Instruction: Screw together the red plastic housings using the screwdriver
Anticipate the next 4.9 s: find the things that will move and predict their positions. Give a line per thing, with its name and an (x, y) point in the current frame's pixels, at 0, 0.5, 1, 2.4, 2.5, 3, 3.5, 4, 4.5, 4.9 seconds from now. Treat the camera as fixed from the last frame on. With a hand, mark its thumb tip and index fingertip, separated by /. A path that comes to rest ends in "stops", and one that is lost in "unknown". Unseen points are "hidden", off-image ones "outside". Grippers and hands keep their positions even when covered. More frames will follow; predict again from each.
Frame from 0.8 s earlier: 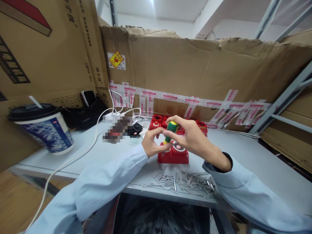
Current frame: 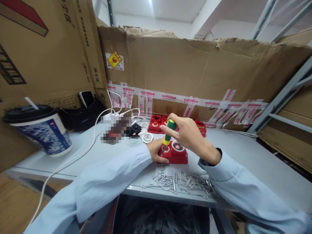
green and yellow screwdriver: (169, 134) (167, 136) (167, 137) (174, 142) (173, 142) (172, 143) (171, 146) (177, 131) (173, 124) (173, 124)
small silver screw: hidden hidden hidden (163, 166) (163, 166) (164, 168) (164, 167) (164, 149) (162, 142) (161, 143)
left hand: (168, 163)/(172, 142) (168, 162)/(172, 146) (168, 163)/(172, 146) (166, 164)/(168, 142) (166, 166)/(168, 143) (163, 170)/(167, 146) (166, 170)/(169, 145) (166, 160)/(167, 138) (167, 160)/(163, 144) (167, 160)/(163, 145)
right hand: (163, 126)/(167, 124) (159, 131)/(166, 130) (161, 139)/(167, 134) (170, 142)/(173, 134) (169, 143)/(173, 136) (169, 144)/(172, 138) (166, 148)/(169, 141) (173, 132)/(177, 123) (170, 121)/(174, 117) (169, 121)/(174, 117)

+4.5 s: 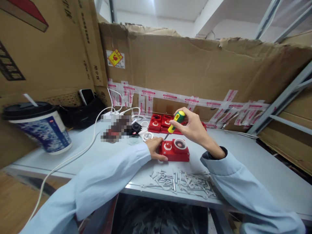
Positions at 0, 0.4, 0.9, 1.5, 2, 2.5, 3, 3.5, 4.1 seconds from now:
green and yellow screwdriver: (175, 124) (174, 124) (173, 126) (172, 126) (170, 124) (169, 124) (167, 123) (168, 124) (166, 122)
left hand: (167, 160)/(163, 143) (167, 160)/(163, 145) (168, 153)/(166, 140) (163, 141)/(163, 141) (162, 141)/(162, 140) (163, 141)/(162, 141) (163, 141)/(163, 140) (166, 138)/(166, 133) (169, 127)/(166, 123)
right hand: (171, 121)/(175, 117) (170, 121)/(175, 117) (169, 123)/(173, 119) (168, 123)/(173, 119) (165, 120)/(171, 117) (164, 118)/(169, 116) (161, 115)/(170, 116) (160, 113)/(171, 119) (164, 118)/(167, 113)

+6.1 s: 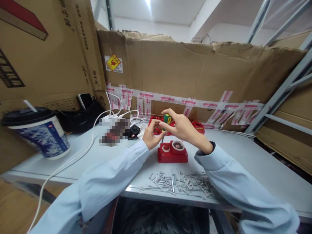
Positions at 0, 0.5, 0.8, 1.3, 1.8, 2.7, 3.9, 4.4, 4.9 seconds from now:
green and yellow screwdriver: (166, 125) (166, 124) (165, 125) (166, 125) (165, 126) (165, 127) (204, 153) (198, 165) (219, 141)
red plastic housing with white rings: (173, 152) (173, 152) (173, 152) (173, 152) (173, 151) (173, 152) (166, 147) stops
metal pin with thin cord: hidden hidden hidden hidden hidden hidden (203, 173) (196, 173) (205, 144)
left hand: (167, 132)/(162, 124) (167, 132)/(163, 123) (168, 133)/(162, 123) (168, 133)/(162, 125) (170, 157)/(170, 136) (170, 156)/(169, 135) (165, 148)/(169, 130) (166, 150)/(171, 139) (186, 160)/(192, 152)
right hand: (162, 123)/(162, 115) (163, 122)/(163, 114) (162, 121)/(166, 116) (162, 119)/(167, 116) (164, 123)/(163, 119) (162, 126)/(167, 120) (196, 159)/(197, 157) (199, 172)/(198, 173) (207, 143)/(206, 142)

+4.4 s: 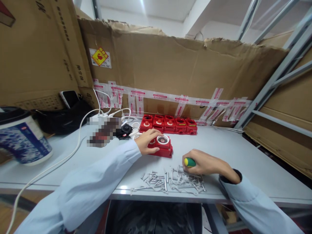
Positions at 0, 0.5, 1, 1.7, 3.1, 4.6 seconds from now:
green and yellow screwdriver: (190, 162) (209, 138) (205, 131) (203, 129) (187, 139) (196, 133)
metal pin with thin cord: (188, 170) (194, 142) (196, 131) (193, 152) stops
left hand: (158, 149)/(164, 137) (178, 158)/(184, 150) (168, 142)/(167, 145) (164, 141)/(165, 145) (162, 145)/(152, 158) (160, 154)/(162, 134)
right hand: (191, 169)/(190, 170) (197, 140)/(196, 140) (201, 134)/(202, 134) (191, 127)/(191, 125) (189, 134)/(191, 136) (196, 125)/(199, 127)

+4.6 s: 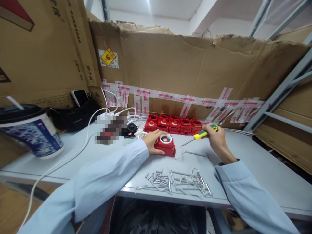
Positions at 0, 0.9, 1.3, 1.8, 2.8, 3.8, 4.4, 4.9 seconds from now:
green and yellow screwdriver: (202, 135) (198, 135) (199, 135) (196, 136) (191, 147) (189, 147) stops
left hand: (165, 154)/(167, 134) (160, 151)/(164, 130) (160, 151)/(164, 130) (160, 150)/(164, 130) (168, 155)/(173, 151) stops
right hand: (203, 126)/(206, 128) (200, 127)/(203, 130) (201, 127)/(203, 129) (198, 127)/(200, 130) (193, 147)/(192, 147) (193, 139)/(198, 145) (192, 140)/(197, 146) (192, 139)/(195, 144)

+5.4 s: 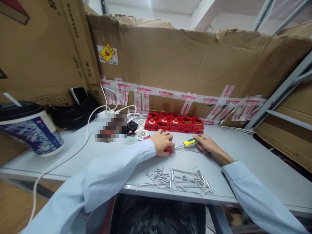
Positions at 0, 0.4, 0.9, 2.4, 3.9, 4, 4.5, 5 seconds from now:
green and yellow screwdriver: (190, 142) (190, 141) (209, 131) (203, 139) (199, 139) (206, 140) (240, 145) (248, 145)
red plastic housing with white rings: (162, 144) (162, 144) (163, 144) (173, 143) (182, 144) (189, 143) (219, 146) (226, 145)
metal pin with thin cord: (199, 152) (199, 152) (199, 152) (195, 145) hidden hidden hidden hidden
left hand: (168, 154)/(171, 149) (168, 153)/(171, 149) (168, 154)/(171, 148) (174, 150)/(183, 131) (154, 140)/(158, 130) (154, 140)/(158, 131) (154, 143)/(158, 134) (154, 145)/(159, 135)
right hand: (192, 135)/(196, 143) (192, 135)/(196, 142) (214, 123)/(215, 128) (197, 144)/(195, 142) (191, 149)/(190, 135) (197, 149)/(197, 135) (227, 150)/(230, 140) (232, 149)/(239, 141)

